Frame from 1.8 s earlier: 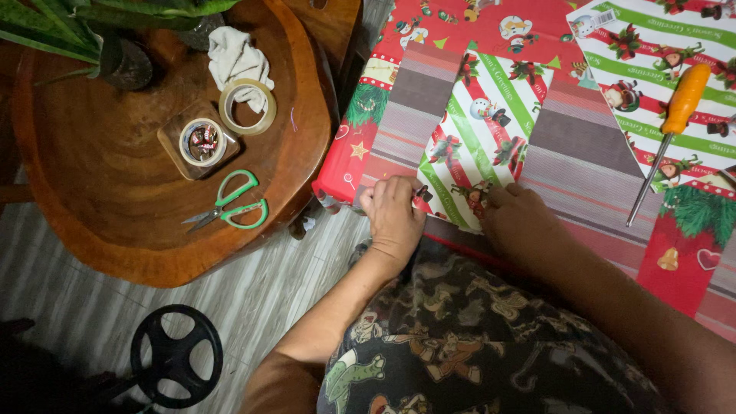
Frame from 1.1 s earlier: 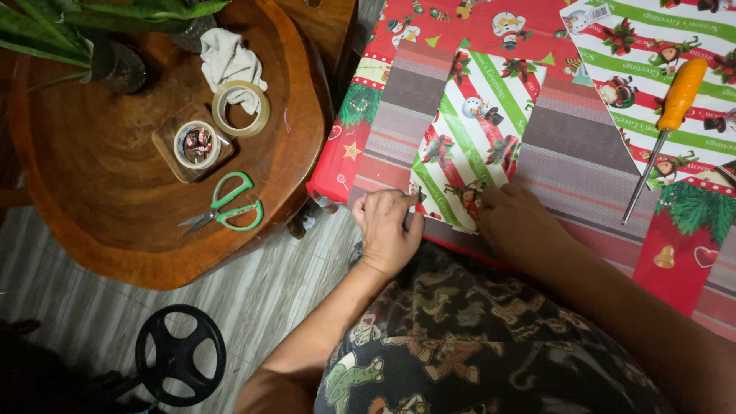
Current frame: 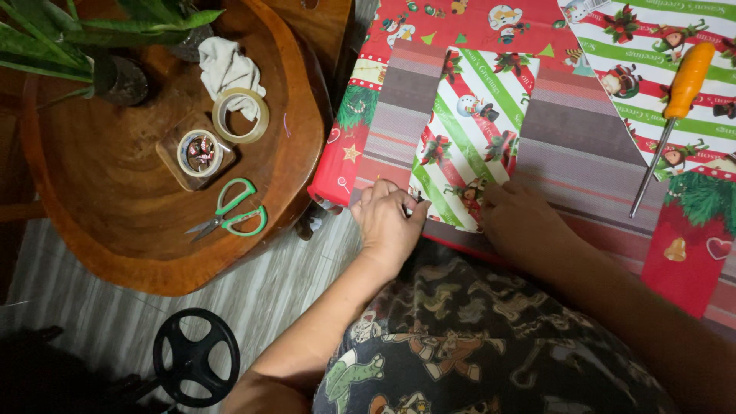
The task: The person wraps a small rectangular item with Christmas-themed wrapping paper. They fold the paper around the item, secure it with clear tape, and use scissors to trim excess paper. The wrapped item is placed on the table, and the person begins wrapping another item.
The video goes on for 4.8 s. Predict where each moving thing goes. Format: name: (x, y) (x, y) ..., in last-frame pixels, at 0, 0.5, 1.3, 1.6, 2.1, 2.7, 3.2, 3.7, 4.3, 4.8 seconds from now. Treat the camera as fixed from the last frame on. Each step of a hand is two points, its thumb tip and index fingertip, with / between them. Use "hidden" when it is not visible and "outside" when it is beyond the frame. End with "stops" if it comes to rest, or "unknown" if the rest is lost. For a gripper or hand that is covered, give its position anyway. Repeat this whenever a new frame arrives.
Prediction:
small gift in striped Christmas paper: (474, 138) (479, 134) (475, 126) (477, 125) (478, 127) (484, 139) (483, 145) (497, 152) stops
left hand: (426, 207)/(412, 214) (401, 223)/(401, 192) (417, 223)/(412, 196) (405, 212)/(410, 200) (426, 182)/(412, 192) (393, 230)/(425, 202) (407, 221)/(423, 214) (434, 230)/(445, 223) (441, 215)/(445, 211) (434, 236)/(456, 214)
right hand: (491, 226)/(494, 223) (424, 231)/(429, 191) (424, 214)/(425, 205) (425, 215)/(423, 205) (425, 220)/(424, 213) (448, 237)/(438, 231) (506, 268)/(491, 235) (503, 269)/(502, 231) (511, 255)/(503, 219) (505, 245)/(499, 225)

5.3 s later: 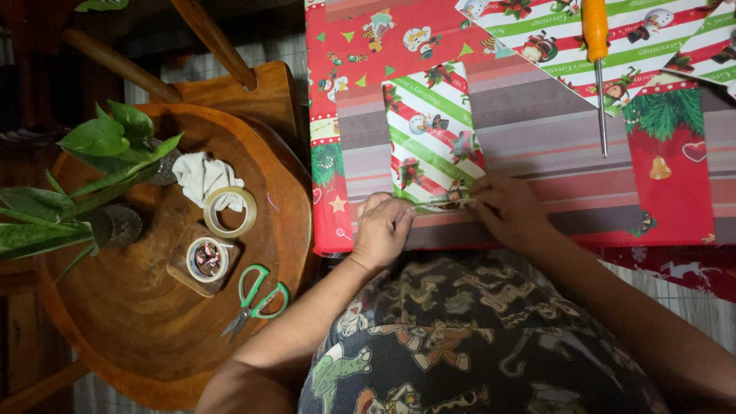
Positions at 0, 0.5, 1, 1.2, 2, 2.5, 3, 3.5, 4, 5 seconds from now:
small gift in striped Christmas paper: (434, 138) (428, 138) (430, 139) (433, 138) (426, 136) (426, 134) (424, 141) (422, 137) (418, 123) (421, 121)
left hand: (411, 214)/(411, 209) (408, 206)/(405, 207) (403, 210)/(402, 204) (392, 210)/(393, 197) (416, 219)/(418, 201) (415, 207)/(418, 197) (405, 219)/(418, 197) (401, 207)/(412, 190) (387, 142)/(392, 144) (379, 124)/(379, 124)
right hand: (472, 203)/(475, 199) (461, 194)/(479, 200) (474, 194)/(470, 189) (474, 201)/(466, 194) (471, 207)/(457, 197) (464, 207)/(459, 191) (468, 205)/(458, 196) (463, 189)/(453, 182) (444, 132)/(449, 128) (453, 134)/(464, 120)

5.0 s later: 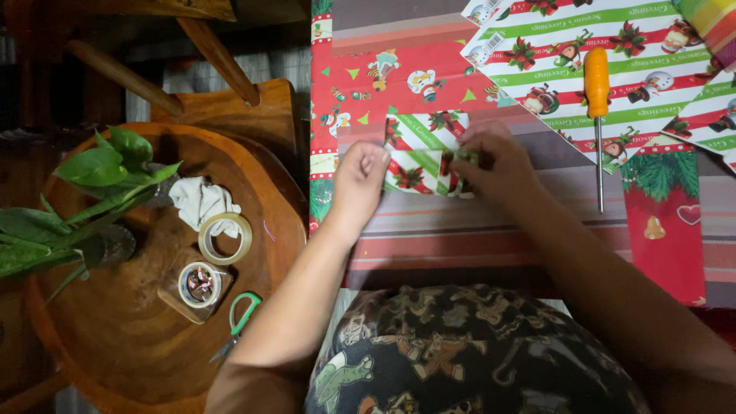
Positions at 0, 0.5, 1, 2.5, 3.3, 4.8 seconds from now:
small gift in striped Christmas paper: (428, 154) (423, 103) (407, 76) (430, 172) (436, 168) (435, 166)
left hand: (388, 153)/(387, 153) (400, 97)/(401, 91) (392, 50)/(388, 43) (411, 249)/(422, 226) (405, 244)/(418, 230) (401, 237)/(411, 223)
right hand: (458, 167)/(468, 156) (464, 93)/(458, 55) (429, 36)/(429, 31) (452, 248)/(439, 238) (478, 242)/(461, 230) (471, 217)/(467, 213)

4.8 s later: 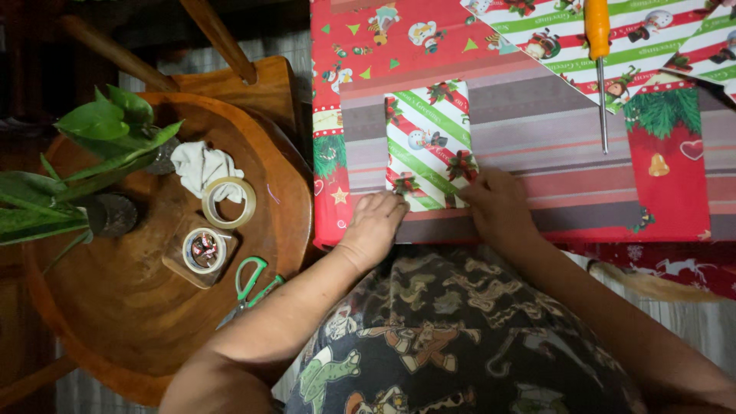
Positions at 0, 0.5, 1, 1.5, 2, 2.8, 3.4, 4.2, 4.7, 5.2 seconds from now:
small gift in striped Christmas paper: (430, 146) (427, 140) (428, 122) (430, 128) (427, 110) (434, 81) (421, 139) (419, 142) (404, 121) (401, 113)
left hand: (397, 221)/(407, 206) (420, 212)/(418, 191) (425, 88)/(420, 75) (426, 84)/(417, 80) (357, 77)/(362, 70) (421, 104)/(417, 76) (376, 144)/(381, 135) (401, 101)/(372, 65) (402, 119)/(393, 105) (357, 78)/(354, 72)
right hand: (468, 198)/(465, 193) (464, 197)/(464, 189) (438, 79)/(442, 67) (438, 70)/(441, 66) (466, 59)/(469, 65) (451, 48)/(457, 33) (469, 109)/(471, 113) (455, 121)/(453, 126) (405, 107)/(422, 100) (417, 67)/(418, 57)

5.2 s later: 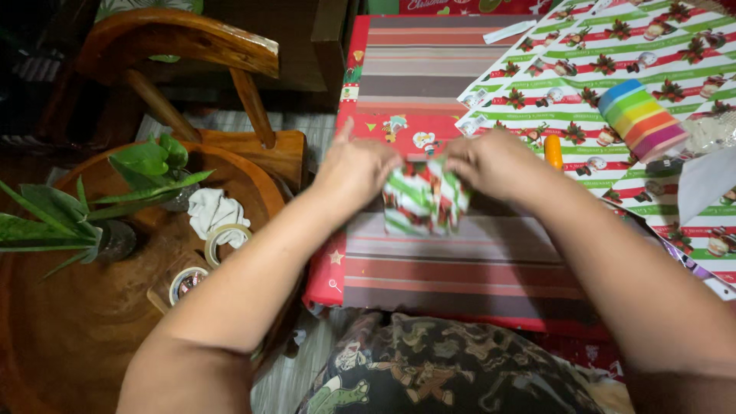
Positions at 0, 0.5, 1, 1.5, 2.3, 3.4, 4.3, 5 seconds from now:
small gift in striped Christmas paper: (424, 198) (420, 192) (420, 207) (416, 208) (391, 209) (413, 204) stops
green-handled scissors: (219, 340) (219, 340) (219, 340) (219, 340) (219, 340) (219, 340) (226, 317) (289, 287)
left hand: (398, 165)/(396, 160) (395, 246)/(404, 234) (435, 294)/(434, 254) (409, 300)/(402, 257) (388, 295)/(379, 260) (231, 275)/(232, 263) (242, 256)/(238, 257) (242, 275)/(234, 249)
right hand: (447, 168)/(447, 161) (452, 235)/(446, 221) (450, 276)/(443, 255) (448, 277)/(438, 252) (435, 261)/(432, 251) (284, 315)/(273, 311) (263, 308)/(258, 302) (316, 296)/(331, 307)

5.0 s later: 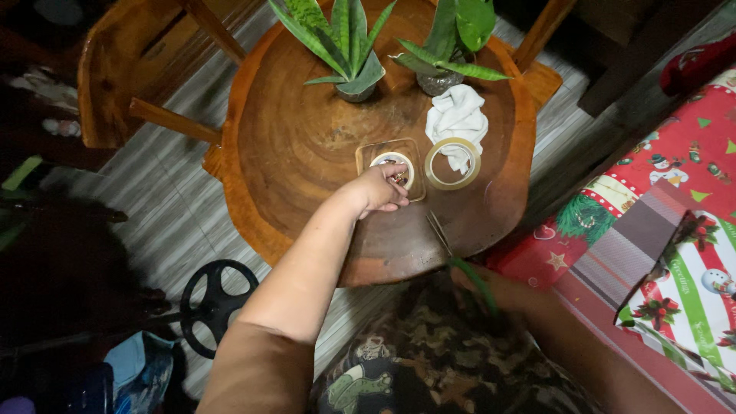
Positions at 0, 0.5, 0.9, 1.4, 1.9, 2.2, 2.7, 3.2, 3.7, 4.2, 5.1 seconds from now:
small gift in striped Christmas paper: (690, 299) (690, 299) (690, 299) (690, 299) (690, 299) (690, 299) (690, 299) (690, 299) (690, 299) (705, 326) (663, 290)
green-handled scissors: (458, 262) (449, 261) (446, 259) (442, 254) (438, 256) (420, 267) (393, 247) (393, 255) stops
left hand: (403, 201)/(407, 169) (396, 202)/(415, 169) (394, 211)/(418, 178) (395, 215)/(416, 181) (393, 219)/(412, 184) (400, 210)/(409, 181) (383, 171)/(396, 177) (414, 174)/(421, 167) (494, 235)/(493, 227) (605, 354)/(643, 339) (590, 312)/(596, 305)
right hand: (454, 274)/(455, 292) (441, 264)/(449, 291) (438, 263)/(446, 284) (434, 260)/(436, 272) (431, 270)/(438, 275) (433, 280)/(448, 273) (408, 257)/(408, 238) (456, 207)/(444, 213) (512, 294)/(514, 298) (662, 400)/(694, 379) (650, 344)/(685, 322)

